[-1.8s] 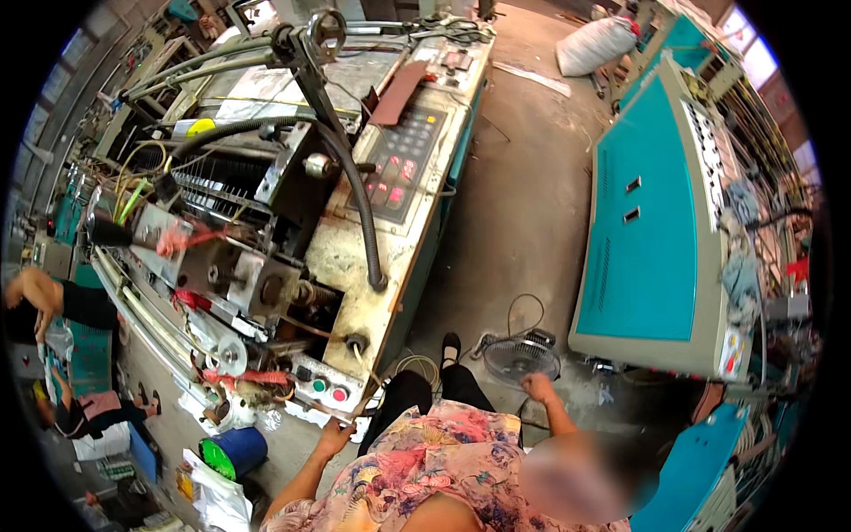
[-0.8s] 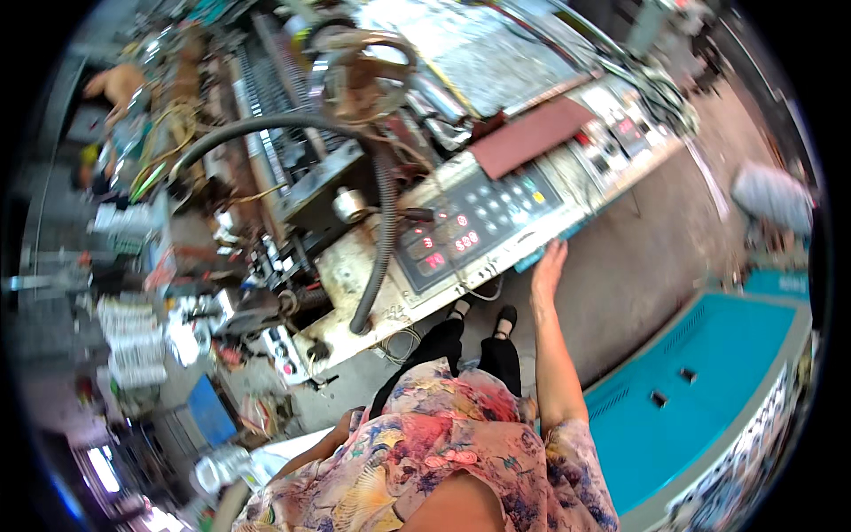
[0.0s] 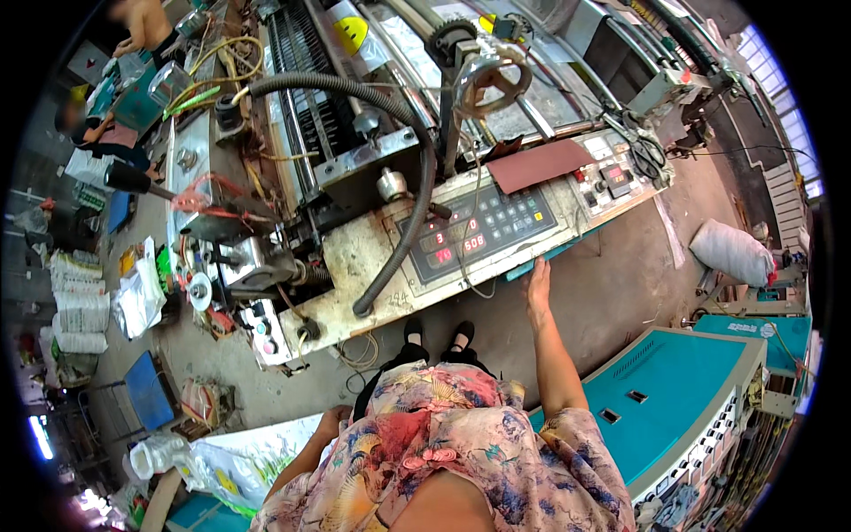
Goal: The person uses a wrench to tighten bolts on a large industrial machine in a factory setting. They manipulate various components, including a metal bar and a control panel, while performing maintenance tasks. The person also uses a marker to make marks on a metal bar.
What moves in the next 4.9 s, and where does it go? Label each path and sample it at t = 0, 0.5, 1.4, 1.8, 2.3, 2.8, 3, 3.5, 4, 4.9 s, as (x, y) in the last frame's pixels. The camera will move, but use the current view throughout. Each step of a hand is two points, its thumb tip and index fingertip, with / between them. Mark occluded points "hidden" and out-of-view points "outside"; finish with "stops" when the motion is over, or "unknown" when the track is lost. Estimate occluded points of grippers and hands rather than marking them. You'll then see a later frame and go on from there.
shiny silver open-end wrench: hidden hidden hidden (442, 109) (641, 129) (260, 320) (239, 342) (214, 347) (196, 322) (198, 321)
darker steel open-end wrench: hidden hidden hidden (450, 116) (666, 129) (284, 329) (250, 338) (228, 336) (218, 326) (413, 334)
left hand: (353, 418)/(352, 409) (353, 411)/(352, 409) (406, 405)/(400, 401) (413, 406)/(403, 400) (464, 312)/(449, 256) (312, 387)/(280, 343) (271, 386)/(247, 358) (229, 387)/(213, 349) (189, 354)/(191, 326) (202, 344)/(197, 339)
right hand: (542, 258)/(545, 258) (509, 122)/(508, 116) (442, 133)/(442, 130) (451, 115)/(452, 116) (635, 143)/(612, 120) (276, 374)/(273, 363) (247, 374)/(242, 361) (219, 355)/(224, 364) (207, 329)/(208, 341) (402, 353)/(403, 364)

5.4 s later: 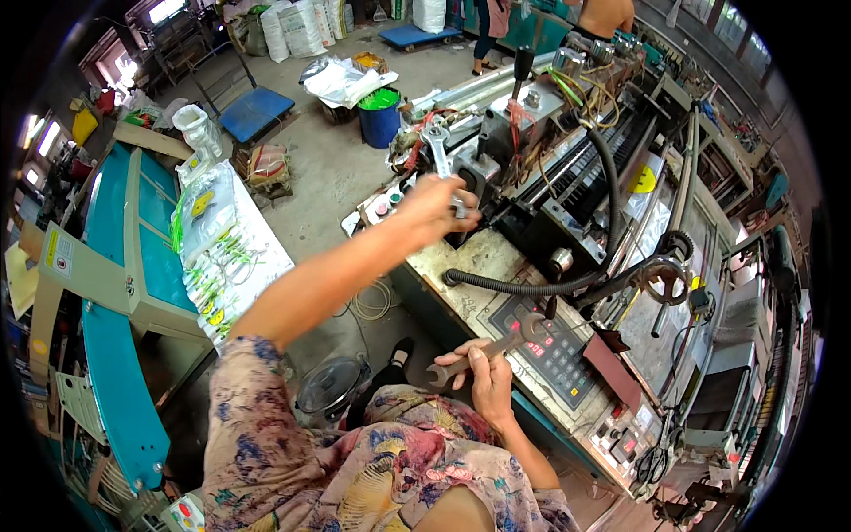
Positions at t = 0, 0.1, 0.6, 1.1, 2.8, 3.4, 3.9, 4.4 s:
shiny silver open-end wrench: (443, 166) (443, 165) (373, 143) (413, 125) (416, 173) (428, 95) (490, 94) (507, 94)
darker steel open-end wrench: (489, 350) (492, 354) (494, 339) (482, 310) (501, 318) (547, 283) (553, 172) (574, 175)
left hand: (456, 179)/(458, 186) (468, 178)/(472, 184) (359, 143)/(362, 164) (397, 115)/(389, 120) (417, 174)/(417, 195) (416, 97)/(432, 94) (477, 86)/(491, 97) (492, 94)/(512, 99)
right hand: (477, 349)/(462, 355) (481, 352)/(466, 357) (479, 338)/(467, 343) (468, 303)/(456, 307) (495, 314)/(481, 320) (540, 289)/(529, 285) (555, 193)/(562, 159) (571, 186)/(580, 169)

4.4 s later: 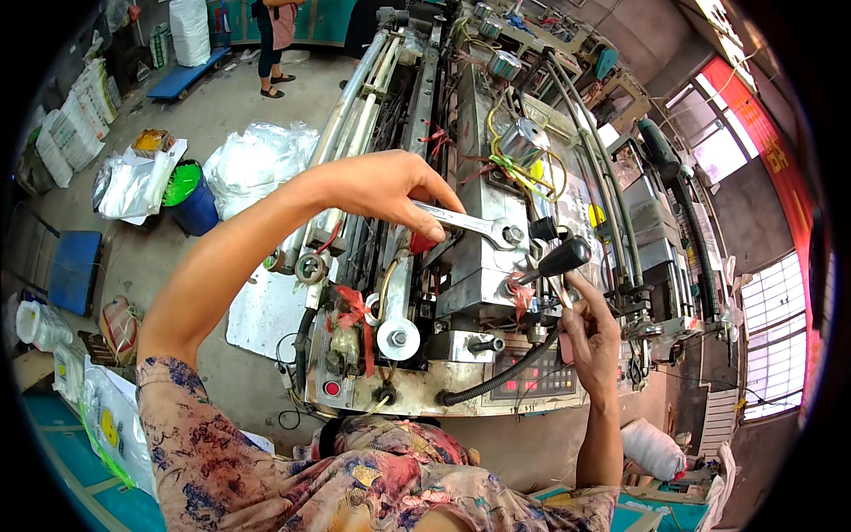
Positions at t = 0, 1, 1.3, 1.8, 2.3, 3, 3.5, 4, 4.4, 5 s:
shiny silver open-end wrench: (455, 218) (460, 216) (459, 225) (451, 210) (307, 237) (474, 424) (479, 385) (493, 387) stops
darker steel open-end wrench: (564, 295) (554, 259) (565, 262) (534, 227) (479, 231) (552, 399) (500, 380) stops
left hand: (443, 234)/(457, 216) (440, 222)/(460, 206) (434, 230)/(413, 204) (439, 215)/(419, 180) (309, 248)/(276, 227) (449, 445)/(470, 423) (485, 405)/(481, 373) (490, 429)/(496, 414) (415, 445)/(433, 430) (388, 450)/(410, 437)
right hand: (568, 311)/(567, 285) (567, 273)/(563, 256) (561, 269)/(577, 269) (539, 235)/(564, 226) (508, 251)/(522, 233) (552, 414)/(552, 392) (497, 403)/(508, 374) (540, 254)/(543, 249) (518, 253)/(508, 223) (516, 241)/(523, 217)

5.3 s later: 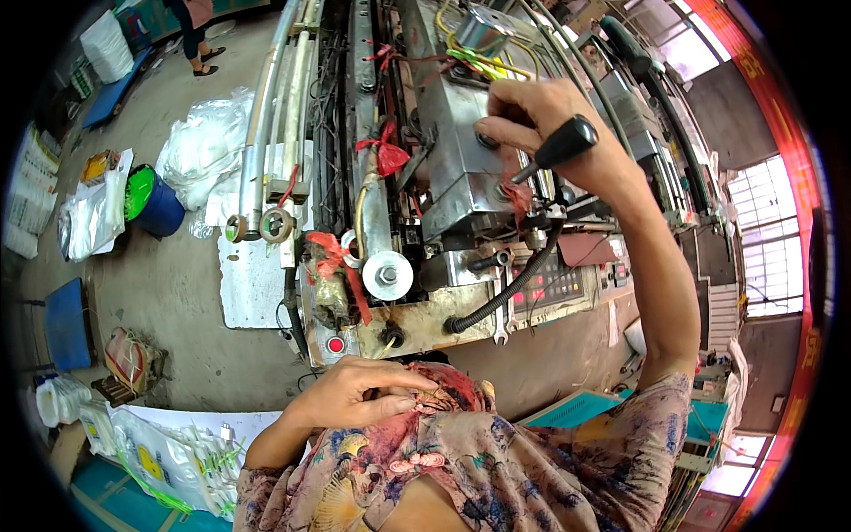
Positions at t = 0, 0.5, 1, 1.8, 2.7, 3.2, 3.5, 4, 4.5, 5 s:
round metal disc washer: (387, 275) (387, 275) (387, 275) (389, 284) (389, 284) (393, 279) (393, 280) stops
steel hex nut: (487, 136) (560, 309) hidden hidden hidden hidden hidden hidden hidden hidden
steel hex nut: (387, 275) (387, 275) (387, 275) hidden (392, 278) (400, 276) (388, 272) (406, 281) (402, 279) (398, 277)
left hand: (411, 405)/(430, 384) (396, 396)/(413, 376) (416, 377)/(425, 349) (418, 277)/(392, 255) (414, 287)/(402, 256) (415, 287)/(402, 255) (416, 279)/(401, 253) (419, 286)/(404, 257) stops
right hand: (485, 126)/(510, 126) (559, 318)/(560, 308) (556, 311)/(561, 295) (405, 287)/(413, 262) (404, 295)/(412, 266) (411, 295)/(421, 270) (398, 294)/(411, 267) (424, 304)/(425, 270) (426, 305)/(418, 271) (410, 300)/(410, 267)

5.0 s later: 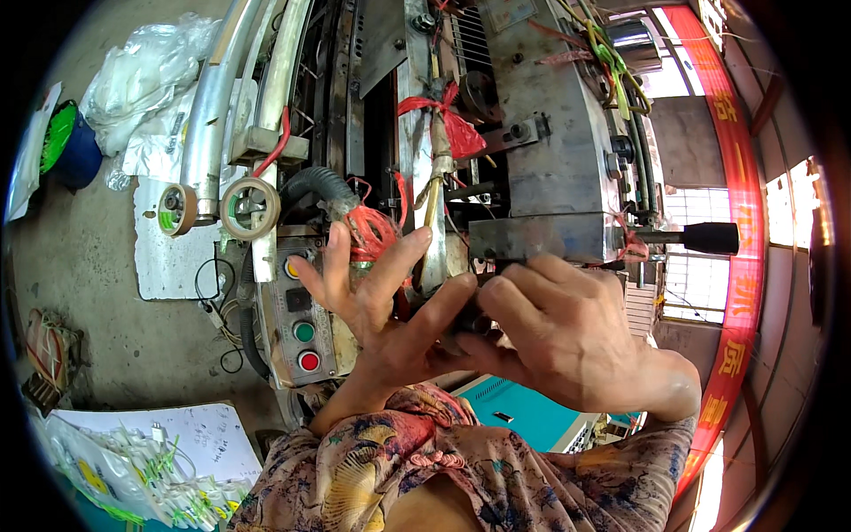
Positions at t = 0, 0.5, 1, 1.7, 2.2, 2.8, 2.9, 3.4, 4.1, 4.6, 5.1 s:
round metal disc washer: (463, 323) (461, 328) (462, 329) (464, 321) (466, 319) (468, 319) (463, 324) (462, 324) (470, 325) (582, 386) (533, 313)
steel hex nut: (479, 323) (477, 326) (480, 326) hidden hidden hidden hidden hidden (501, 334) (520, 308) hidden
metal coil spring: hidden hidden hidden hidden hidden hidden hidden hidden hidden (585, 378) (535, 313)
left hand: (490, 326)/(459, 285) (496, 341)/(467, 281) (495, 334)/(465, 279) (498, 345)/(465, 281) (491, 331)/(463, 283) (490, 328)/(468, 284) (493, 324)/(468, 279) (496, 331)/(466, 279) (487, 314)/(472, 280) (577, 363)/(568, 331) (527, 322)/(526, 305)
right hand: (477, 346)/(494, 310) (468, 347)/(502, 314) (471, 349)/(492, 307) (469, 344)/(503, 315) (471, 339)/(498, 304) (472, 350)/(504, 310) (473, 344)/(506, 317) (476, 343)/(506, 312) (528, 392)/(552, 365) (521, 309)/(530, 312) (541, 320)/(535, 316)

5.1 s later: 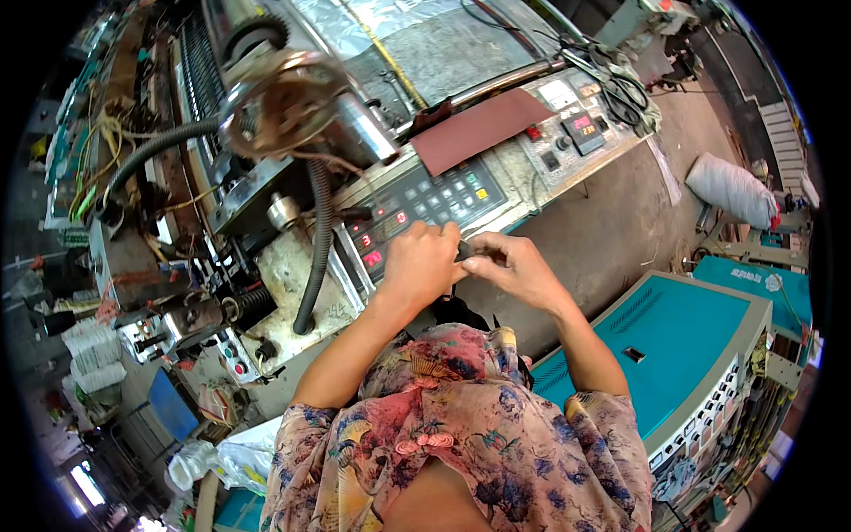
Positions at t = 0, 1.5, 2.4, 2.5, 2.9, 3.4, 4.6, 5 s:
teal cabinet door: hidden (570, 238) (565, 229) (570, 240) (592, 267) (594, 265) (517, 241) hidden
round metal disc washer: (459, 253) (515, 173) (515, 173) (515, 173) (515, 173) (515, 173) (515, 173) hidden
metal coil spring: (465, 250) (536, 172) (536, 172) (536, 172) (536, 172) (536, 172) (536, 172) hidden
left hand: (468, 265)/(444, 245) (507, 299)/(518, 294) (485, 331)/(492, 296) (492, 347)/(502, 311) (473, 270)/(474, 246) (434, 236)/(416, 223) (384, 358)/(382, 345) (372, 307)/(388, 303)
right hand: (474, 258)/(473, 253) (503, 306)/(521, 293) (499, 263)/(532, 244) (512, 276)/(544, 255) (557, 311)/(578, 290) (572, 322)/(587, 298) (493, 268)/(498, 260) (374, 273)/(362, 249)

